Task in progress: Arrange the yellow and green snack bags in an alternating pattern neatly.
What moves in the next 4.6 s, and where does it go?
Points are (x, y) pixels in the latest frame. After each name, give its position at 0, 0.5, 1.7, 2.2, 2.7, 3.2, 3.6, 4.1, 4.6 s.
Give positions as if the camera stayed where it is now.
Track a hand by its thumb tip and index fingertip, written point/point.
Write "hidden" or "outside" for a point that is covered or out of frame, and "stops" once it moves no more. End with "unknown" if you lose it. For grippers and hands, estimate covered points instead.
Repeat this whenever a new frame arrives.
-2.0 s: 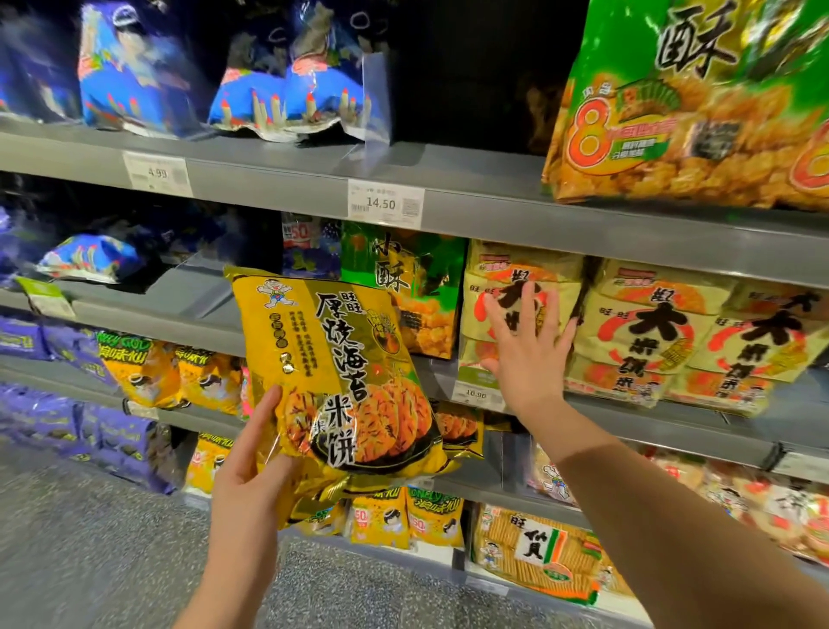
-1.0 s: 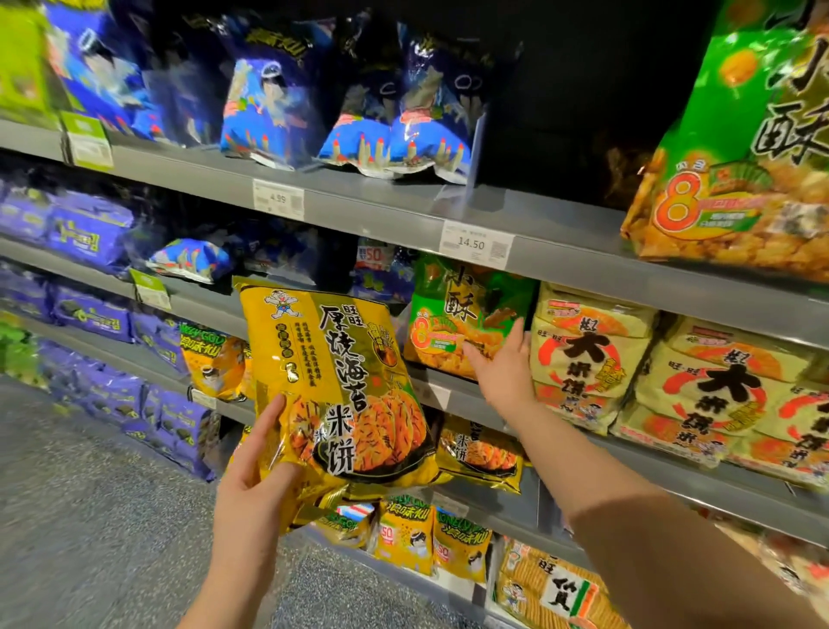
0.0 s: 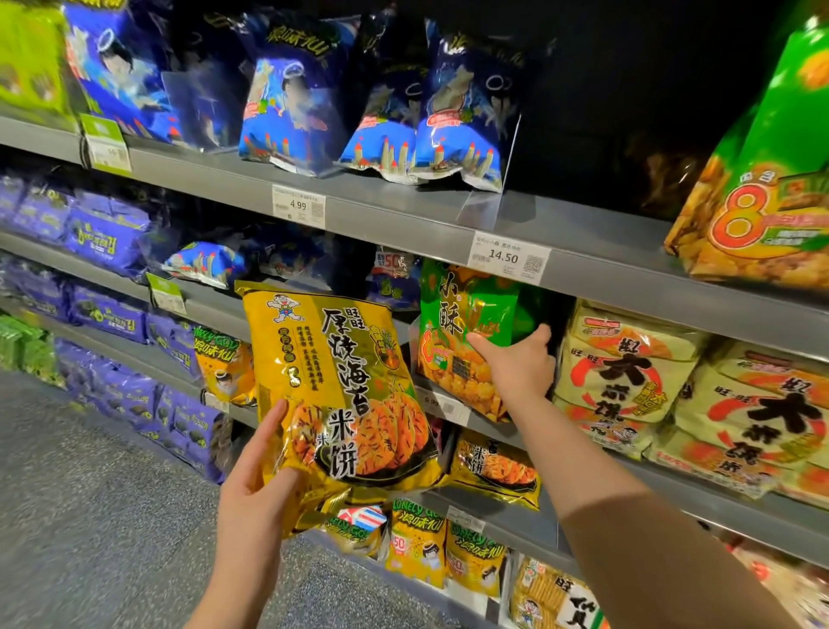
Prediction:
yellow seaweed rice cracker bag: (339, 396) (309, 427) (478, 428) (484, 345) (479, 339) (486, 341) (488, 334) (476, 343) (488, 333)
green snack bag: (473, 337) (486, 355) (589, 498) (592, 494) (586, 486) (577, 484) (574, 474) (570, 478) (571, 470)
left hand: (304, 472)/(286, 396) (275, 505)/(255, 426) (423, 442)/(448, 382) (437, 374)/(435, 313) (421, 356)/(417, 311) (479, 407)/(469, 354) (456, 381)/(461, 378) (460, 478)/(469, 428) (467, 398)/(488, 360)
right hand: (469, 328)/(542, 325) (488, 348)/(554, 356) (589, 516)/(654, 490) (596, 518)/(653, 492) (587, 512)/(650, 486) (582, 519)/(642, 500) (578, 518)/(644, 482) (570, 501)/(638, 475) (573, 514)/(632, 481)

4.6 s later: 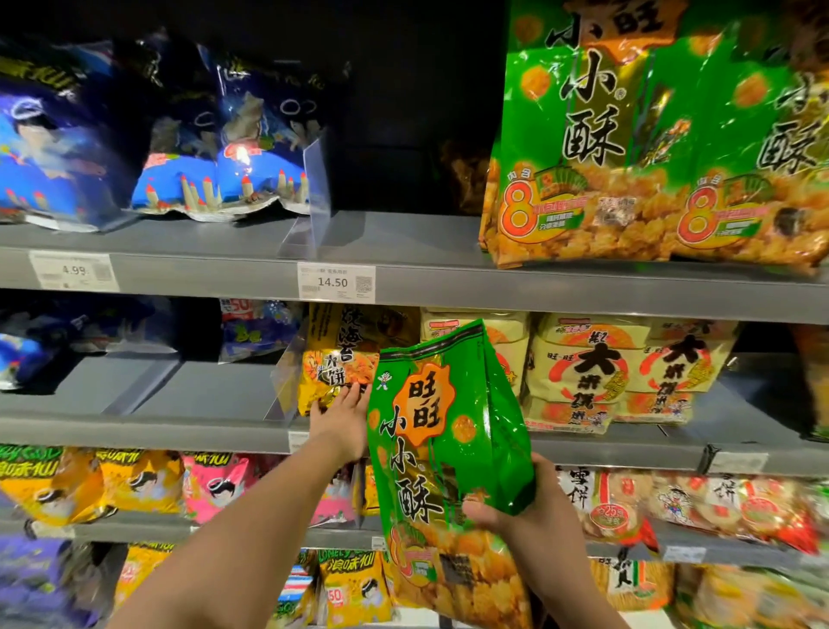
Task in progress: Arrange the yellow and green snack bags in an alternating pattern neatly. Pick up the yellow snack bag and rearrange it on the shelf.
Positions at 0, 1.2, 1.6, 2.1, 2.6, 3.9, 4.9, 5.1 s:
yellow seaweed rice cracker bag: (352, 357) hidden (367, 376) (367, 376) (367, 376) (367, 376) (367, 376) (359, 361)
green snack bag: (447, 473) (369, 458) (333, 132) (404, 78) (379, 94) (395, 107) (413, 144) (413, 144)
left hand: (350, 428)/(364, 381) (245, 505)/(287, 496) (334, 279)/(216, 185) (393, 167)/(313, 83) (365, 223)/(256, 120) (394, 199)/(320, 125) (365, 348)/(349, 320) (344, 391)/(316, 365)
right hand: (455, 518)/(499, 463) (432, 551)/(464, 458) (432, 202)/(514, 122) (479, 117)/(528, 65) (423, 175)/(511, 92) (518, 121)/(501, 141) (398, 331)/(386, 329) (375, 397)/(391, 369)

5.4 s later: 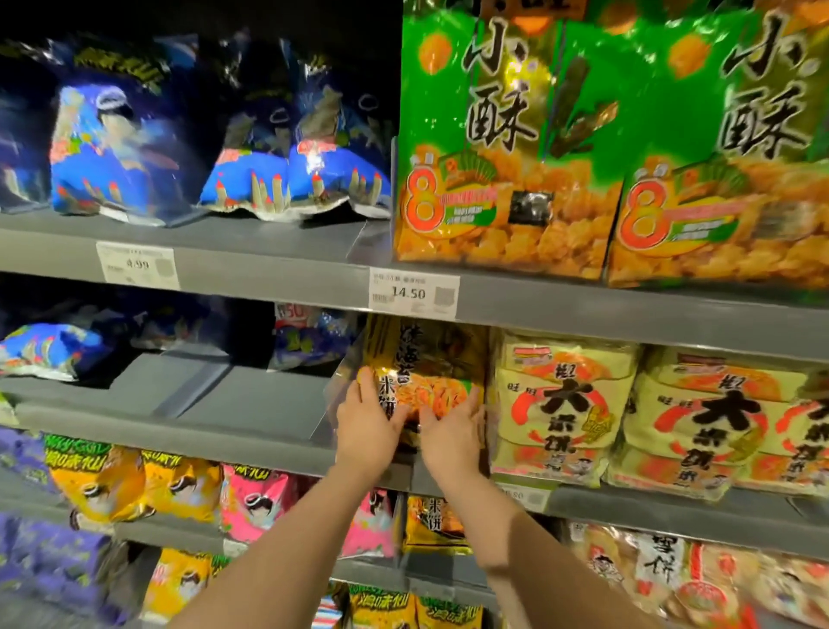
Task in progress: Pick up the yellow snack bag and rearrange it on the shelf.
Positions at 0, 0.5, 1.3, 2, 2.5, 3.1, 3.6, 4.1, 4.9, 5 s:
yellow seaweed rice cracker bag: (421, 379) (422, 370) (423, 360) (424, 352) stops
yellow seaweed rice cracker bag with green patch: (434, 524) (434, 524) (434, 524) (434, 524) (459, 496) (467, 496) (504, 494) (520, 503) (529, 516) (521, 516)
yellow seaweed rice cracker bag: hidden hidden hidden hidden (523, 574) (523, 574) (482, 567) (482, 552) outside outside
left hand: (407, 401)/(361, 367) (413, 387)/(368, 366) (397, 414)/(392, 378) (402, 531)/(399, 508) (446, 548)/(418, 515) (439, 532)/(409, 510) (445, 504)/(422, 489) (456, 490)/(439, 489) (407, 529)/(369, 508) (405, 546)/(375, 525)
right hand: (425, 399)/(482, 384) (421, 397)/(472, 387) (407, 418)/(430, 380) (445, 530)/(427, 524) (475, 546)/(491, 515) (484, 524)/(496, 520) (520, 535)/(540, 524) (530, 542)/(544, 540) (536, 552)/(554, 541) (529, 551)/(545, 542)

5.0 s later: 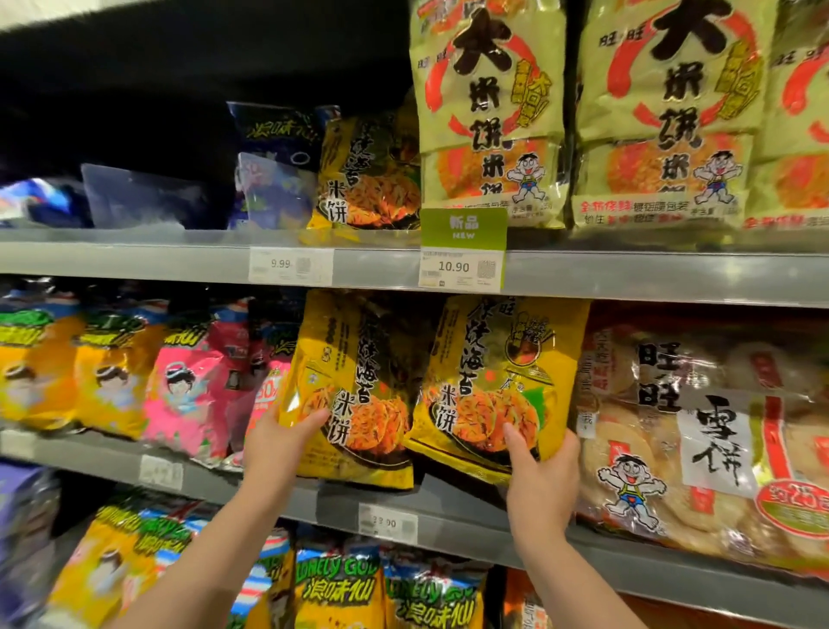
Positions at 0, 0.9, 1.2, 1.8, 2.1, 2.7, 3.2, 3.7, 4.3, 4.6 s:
yellow seaweed rice cracker bag with green patch: (499, 386) (407, 333) (312, 250) outside outside outside (286, 23) (291, 7) outside outside
yellow seaweed rice cracker bag: (352, 392) (114, 97) outside hidden hidden outside outside outside outside outside
left hand: (337, 404)/(309, 397) (157, 400)/(122, 417) outside outside outside outside outside (9, 103)/outside (74, 81)/(78, 104) (140, 94)/(132, 88)
right hand: (508, 421)/(534, 420) (451, 395)/(477, 403) (398, 345)/(456, 381) (164, 13)/outside outside/(327, 13) (348, 105)/(410, 131) (343, 195)/(422, 143) (310, 205)/(334, 197) (289, 129)/(313, 143) (289, 125)/(333, 130)

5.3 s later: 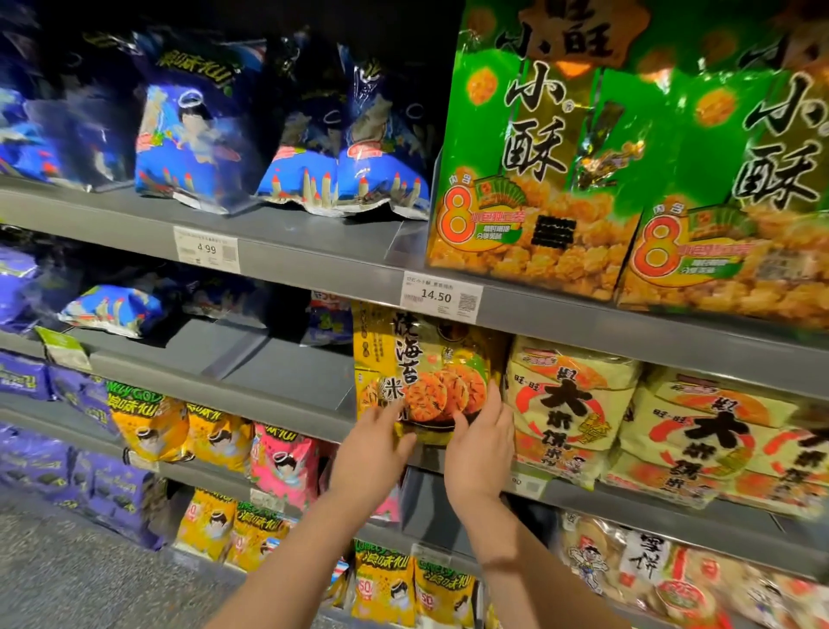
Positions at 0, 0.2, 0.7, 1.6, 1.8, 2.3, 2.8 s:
left hand: (412, 427)/(401, 388) (405, 436)/(408, 391) (398, 445)/(410, 383) (426, 397)/(422, 353) (428, 392)/(420, 346) (526, 433)/(516, 372) (565, 415)/(572, 359)
right hand: (456, 409)/(495, 380) (448, 426)/(484, 381) (439, 460)/(441, 404) (470, 418)/(462, 349) (468, 421)/(460, 349) (545, 464)/(551, 418) (588, 458)/(618, 392)

